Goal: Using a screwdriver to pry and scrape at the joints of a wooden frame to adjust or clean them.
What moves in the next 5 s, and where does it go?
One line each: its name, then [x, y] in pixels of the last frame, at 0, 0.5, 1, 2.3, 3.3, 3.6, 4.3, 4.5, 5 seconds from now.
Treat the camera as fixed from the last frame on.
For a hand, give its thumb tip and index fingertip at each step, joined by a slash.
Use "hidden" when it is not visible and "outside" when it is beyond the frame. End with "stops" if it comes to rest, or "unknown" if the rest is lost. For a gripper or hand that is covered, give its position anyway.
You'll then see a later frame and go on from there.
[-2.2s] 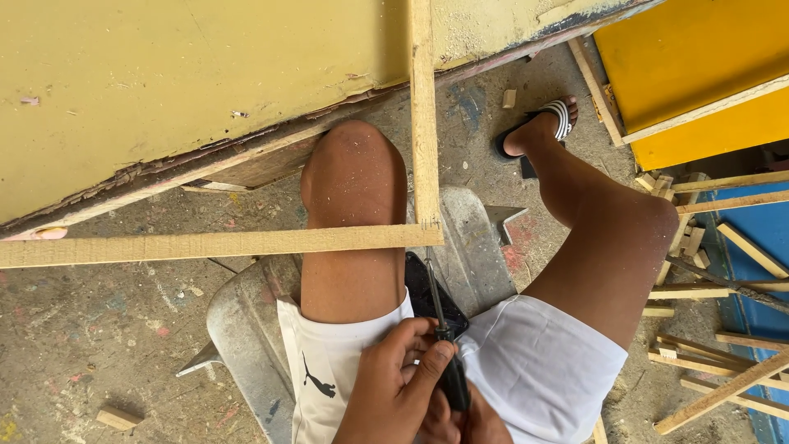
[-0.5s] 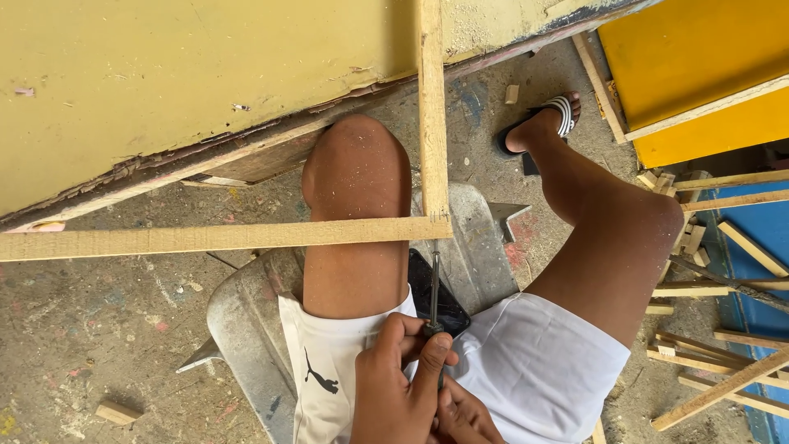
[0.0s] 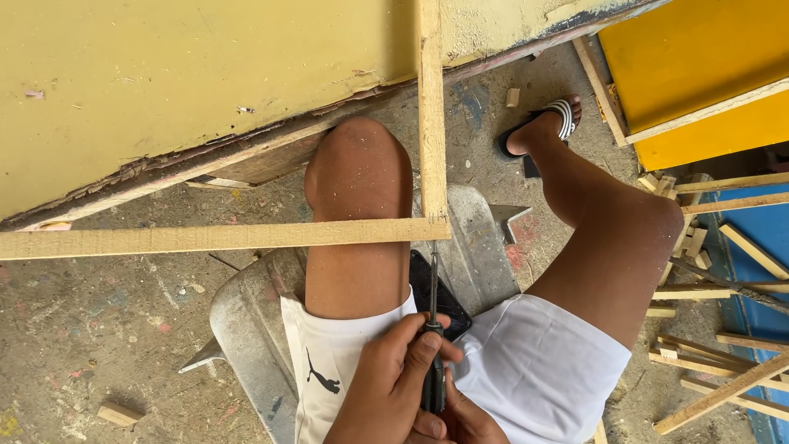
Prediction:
black-handled screwdriver: [433, 335] [442, 331] [442, 326] [507, 303] [501, 349] [507, 359] stops
wooden frame: [432, 203] [432, 203] [432, 203] [502, 199] [500, 205] stops
left hand: [436, 332]/[449, 327] [454, 332]/[449, 334] [461, 325]/[436, 324] [526, 225]/[487, 222] [517, 224]/[480, 223] stops

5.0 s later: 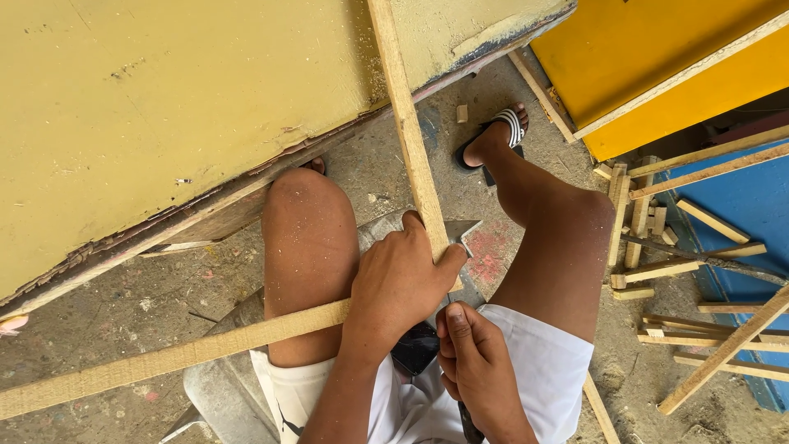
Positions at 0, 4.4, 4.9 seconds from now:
right hand: [453, 305]/[443, 340] [451, 292]/[451, 314] [454, 292]/[444, 318]

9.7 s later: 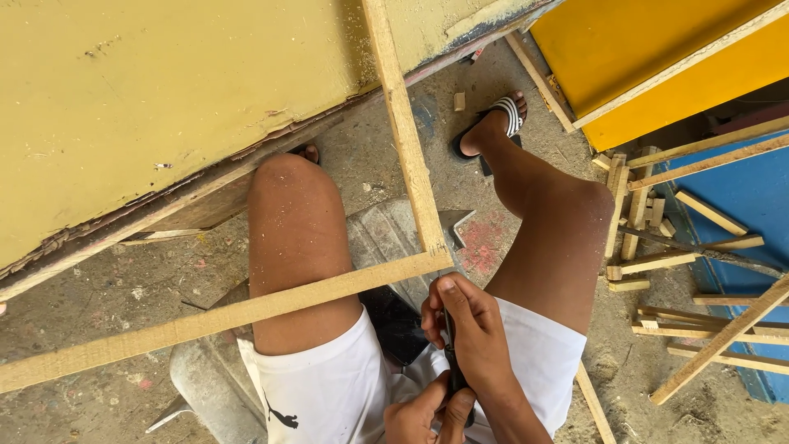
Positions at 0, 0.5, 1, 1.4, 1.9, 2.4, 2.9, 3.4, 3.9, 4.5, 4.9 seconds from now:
black-handled screwdriver: [451, 355] [467, 351] [459, 351] [457, 354] [467, 354] [463, 352] [459, 350] [466, 349] [458, 354] [455, 355] [462, 353]
left hand: [468, 390]/[467, 371] [487, 383]/[494, 374] [465, 379]/[481, 376] [450, 354]/[461, 346] [443, 296]/[463, 288] [447, 289]/[462, 289] [443, 283]/[460, 283] stops
right hand: [444, 281]/[435, 313] [488, 365]/[482, 357] [462, 409]/[474, 398] [461, 411]/[466, 393] [492, 397]/[466, 401] [465, 398]/[460, 386] [481, 385]/[444, 409] [475, 381]/[460, 387] [470, 362]/[459, 404] [464, 365]/[447, 391] [457, 375]/[465, 379]

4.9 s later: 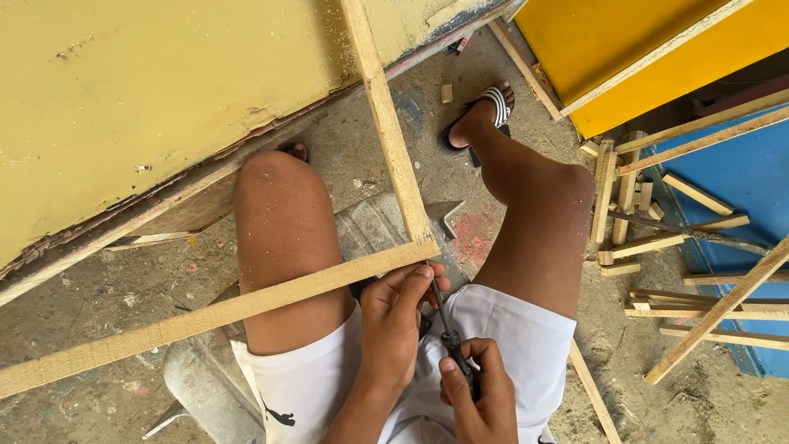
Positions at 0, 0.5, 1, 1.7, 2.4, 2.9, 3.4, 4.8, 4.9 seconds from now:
black-handled screwdriver: [451, 339] [448, 335] [444, 337] [441, 325] [448, 345] [445, 338] [443, 325] [454, 337] [453, 337]
left hand: [426, 269]/[443, 274] [425, 270]/[442, 271] [423, 271]/[436, 276] [399, 233]/[400, 238] [419, 188]/[391, 206] [430, 182]/[403, 203] [426, 188]/[398, 206] [404, 207]/[388, 184] [393, 255]/[399, 252]
right hand: [448, 362]/[457, 365] [450, 346]/[445, 371] [460, 334]/[447, 374] [448, 332]/[423, 340] [435, 294]/[442, 348] [438, 299]/[431, 332] [440, 301]/[427, 331] [428, 299]/[439, 309] [427, 296]/[435, 309]

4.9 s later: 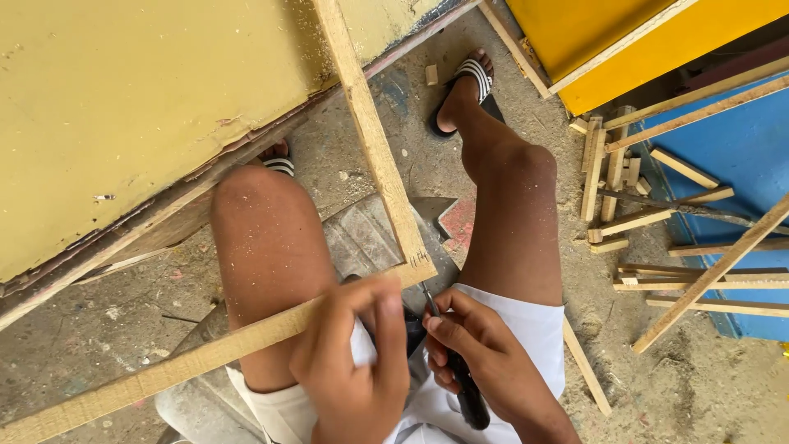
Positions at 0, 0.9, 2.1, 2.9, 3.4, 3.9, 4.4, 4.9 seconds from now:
black-handled screwdriver: [456, 360] [453, 356] [443, 346] [436, 354] [432, 345] [424, 366] [435, 346] [415, 340]
wooden frame: [408, 239] [408, 239] [405, 232] [398, 236] [396, 235] [379, 241] [383, 235] [381, 234]
left hand: [391, 296]/[397, 290] [449, 418]/[460, 397] [422, 230]/[389, 260] [415, 234]/[377, 263] [407, 236]/[378, 263] [389, 243]/[357, 271] [397, 235]/[362, 262] [393, 231]/[361, 259]
right hand: [427, 319]/[436, 331] [439, 390]/[443, 380] [444, 348]/[450, 394] [428, 367]/[433, 342] [425, 343]/[437, 377] [418, 338]/[437, 382] [422, 355]/[438, 353] [415, 329]/[434, 377]

